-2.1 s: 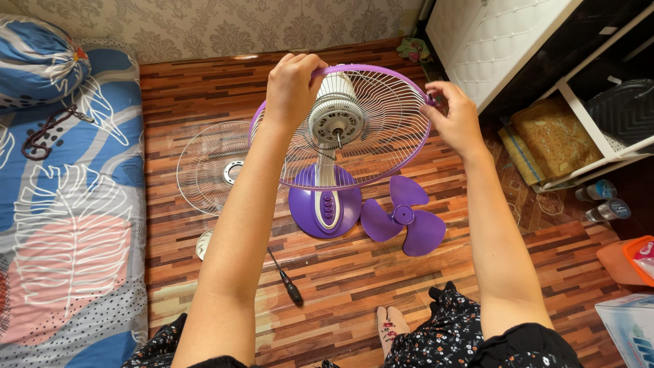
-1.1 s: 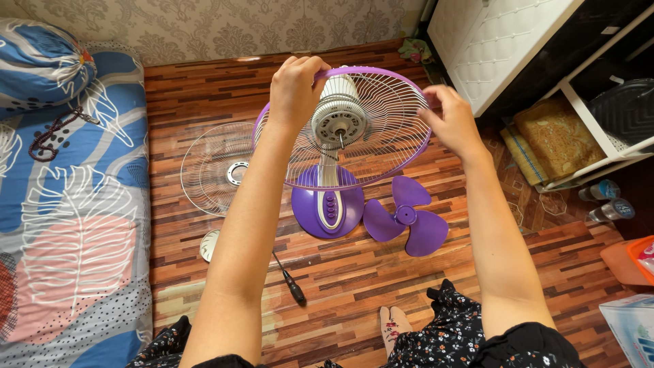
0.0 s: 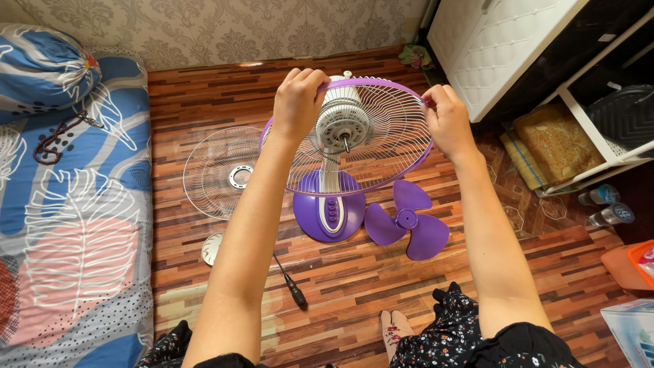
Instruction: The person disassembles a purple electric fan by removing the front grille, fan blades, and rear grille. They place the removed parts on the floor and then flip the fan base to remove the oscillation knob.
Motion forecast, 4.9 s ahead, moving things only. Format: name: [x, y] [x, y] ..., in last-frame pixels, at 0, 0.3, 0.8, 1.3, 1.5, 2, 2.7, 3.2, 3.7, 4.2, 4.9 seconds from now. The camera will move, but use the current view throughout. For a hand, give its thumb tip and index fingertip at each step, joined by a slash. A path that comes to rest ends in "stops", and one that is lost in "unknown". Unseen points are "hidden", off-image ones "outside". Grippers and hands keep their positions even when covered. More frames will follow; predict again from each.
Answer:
purple plastic grille rim ring: [347, 137] [349, 138] [347, 138] [347, 134] [349, 131] [347, 126] [348, 147] [344, 159] [321, 176] [297, 238] [205, 250]
white wire rear fan grille: [346, 132] [346, 132] [346, 132] [346, 132] [351, 129] [349, 124] [351, 129] [352, 130] [346, 132] [339, 131] [333, 123]
left hand: [325, 86]/[325, 82] [330, 84]/[331, 81] [341, 85]/[341, 83] [295, 94]/[296, 91] [295, 89]/[293, 89] [290, 83]/[286, 82] [288, 96]/[276, 100] [290, 106]/[274, 108] [253, 147]/[246, 154] [215, 237]/[219, 239] [145, 296]/[168, 299]
right hand: [423, 106]/[424, 102] [427, 114]/[434, 108] [429, 125]/[438, 118] [434, 116]/[439, 113] [433, 113]/[439, 108] [430, 103]/[436, 98] [427, 112]/[431, 110] [419, 123]/[428, 109] [400, 137]/[426, 108] [413, 127]/[423, 108] [417, 122]/[422, 103]

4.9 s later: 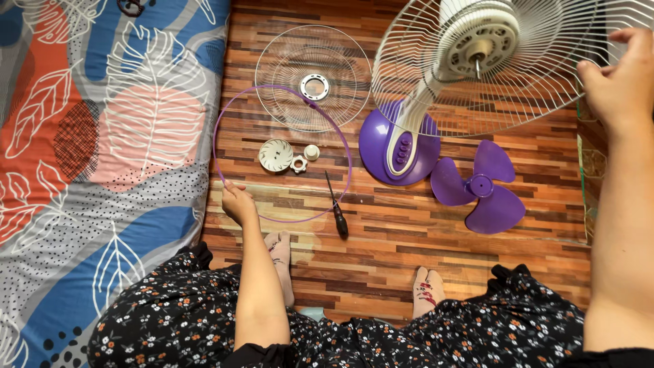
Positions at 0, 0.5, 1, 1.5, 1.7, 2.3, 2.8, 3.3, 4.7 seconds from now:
white wire rear fan grille: [482, 46] [492, 47] [500, 44] [502, 43] [494, 42] [480, 50] [499, 43] [492, 38] [502, 75]
left hand: [226, 180]/[243, 189] [227, 176]/[242, 180] [231, 194]/[232, 195] [236, 204]/[224, 206] [227, 189]/[214, 190] [352, 50]/[350, 40] [405, 28]/outside outside [412, 34]/[413, 33]
right hand: [591, 73]/[616, 47] [604, 69]/[628, 41] [606, 62]/[627, 38] [602, 58]/[602, 62] [599, 62]/[618, 43] [594, 65]/[637, 40] [601, 70]/[604, 60] [578, 89]/[579, 76] [596, 119]/[593, 112]

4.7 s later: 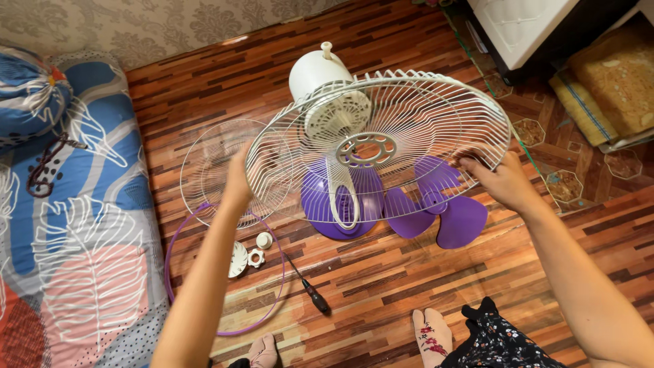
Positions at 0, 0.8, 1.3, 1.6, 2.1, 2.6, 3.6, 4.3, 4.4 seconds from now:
white wire rear fan grille: [367, 150] [440, 180] [429, 142] [392, 132] [380, 131] [405, 152] [400, 147] [427, 151] [428, 152]
white fan body with purple base: [337, 166] [333, 165] [330, 173] [327, 174] [322, 180] [321, 181] [327, 178] stops
purple three-blade fan propeller: [435, 202] [435, 202] [435, 202] [435, 202] [439, 203] [451, 215] [479, 224] stops
left hand: [270, 151]/[274, 144] [344, 149]/[335, 139] [352, 153]/[344, 138] [349, 158]/[342, 143] [347, 159]/[341, 148] stops
right hand: [464, 161]/[460, 153] [530, 181]/[527, 169] [488, 179]/[484, 174] [426, 168]/[423, 169] [404, 169]/[404, 167] [436, 188]/[434, 186] [432, 199]/[439, 179] [442, 204]/[442, 195] [441, 203]/[439, 190]

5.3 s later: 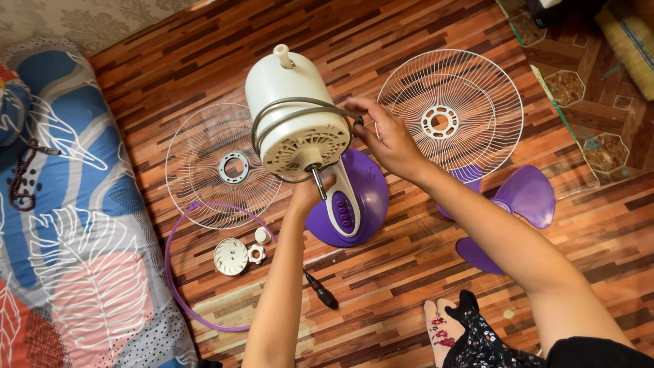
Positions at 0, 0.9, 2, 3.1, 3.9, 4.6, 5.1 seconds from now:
white fan body with purple base: [323, 169] [319, 189] [321, 194] [324, 192] [324, 198] [318, 197] [309, 193]
grey power cord with plug: [304, 106] [334, 176] [355, 173] [323, 232] [307, 297] [385, 217] [385, 225]
left hand: [330, 175]/[324, 158] [311, 123]/[306, 98] [327, 119]/[328, 105] [312, 112]/[321, 104] [330, 132]/[321, 110] [325, 134]/[317, 112] [245, 144]/[249, 122]
right hand: [354, 130]/[352, 106] [345, 197]/[340, 187] [371, 157]/[379, 131] [342, 164]/[334, 156] [339, 208]/[334, 201] [409, 220]/[412, 217] [426, 237]/[426, 233]

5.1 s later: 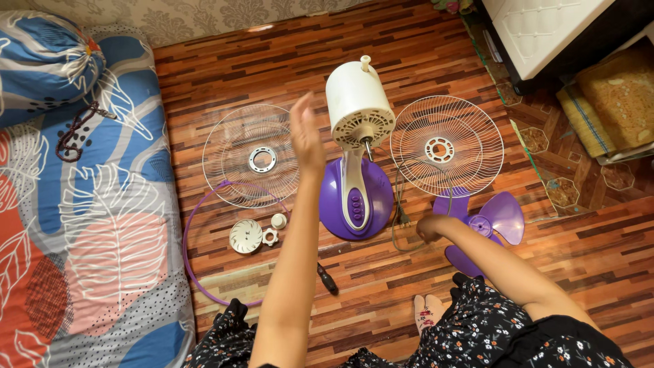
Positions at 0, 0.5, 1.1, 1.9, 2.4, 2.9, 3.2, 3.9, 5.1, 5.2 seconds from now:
white fan body with purple base: [354, 167] [346, 159] [351, 162] [362, 174] [360, 172] [359, 174] [359, 173] [360, 172] [338, 199] [335, 200]
grey power cord with plug: [403, 215] [451, 234] stops
left hand: [312, 114]/[316, 99] [346, 200]/[346, 192] [336, 228]/[334, 221] [321, 226]/[315, 228] [327, 232]/[333, 240] [322, 234]/[328, 234] [320, 231]/[325, 235] [322, 228]/[328, 236] [293, 211]/[292, 206] [287, 202]/[284, 200]
right hand: [427, 243]/[427, 239] [382, 208]/[380, 190] [342, 165]/[349, 155] [343, 155]/[362, 140] [340, 148]/[357, 137] [344, 152]/[362, 140] [343, 153]/[361, 143] [372, 155]/[374, 149] [395, 186]/[390, 178] [392, 184]/[389, 175]

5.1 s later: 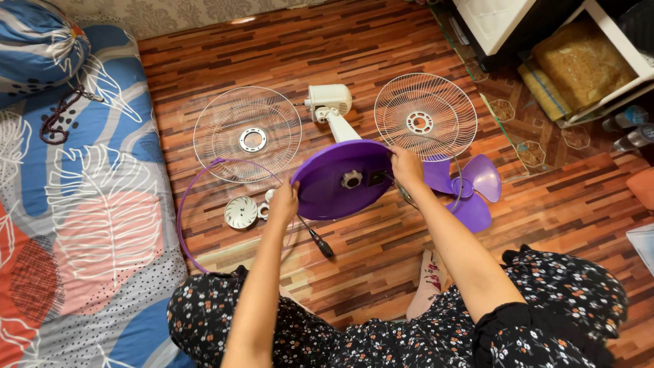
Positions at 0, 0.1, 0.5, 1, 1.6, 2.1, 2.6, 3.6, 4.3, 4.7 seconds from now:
white fan body with purple base: [343, 166] [342, 164] [341, 146] [334, 132] [332, 128] stops
white lobed base locking nut: [352, 180] [352, 180] [352, 180] [349, 137] [346, 133] stops
left hand: [297, 182]/[294, 179] [292, 172]/[288, 172] [289, 145]/[284, 145] [283, 126]/[278, 130] [276, 125]/[272, 125] [277, 125]/[274, 127] [277, 125]/[276, 125] stops
right hand: [394, 155]/[389, 149] [392, 151]/[388, 143] [355, 168]/[367, 147] [342, 148]/[354, 125] [340, 143]/[348, 121] [341, 141]/[347, 116] [343, 140]/[348, 115] [339, 148]/[348, 118] [343, 152]/[332, 136] [355, 150]/[354, 133]

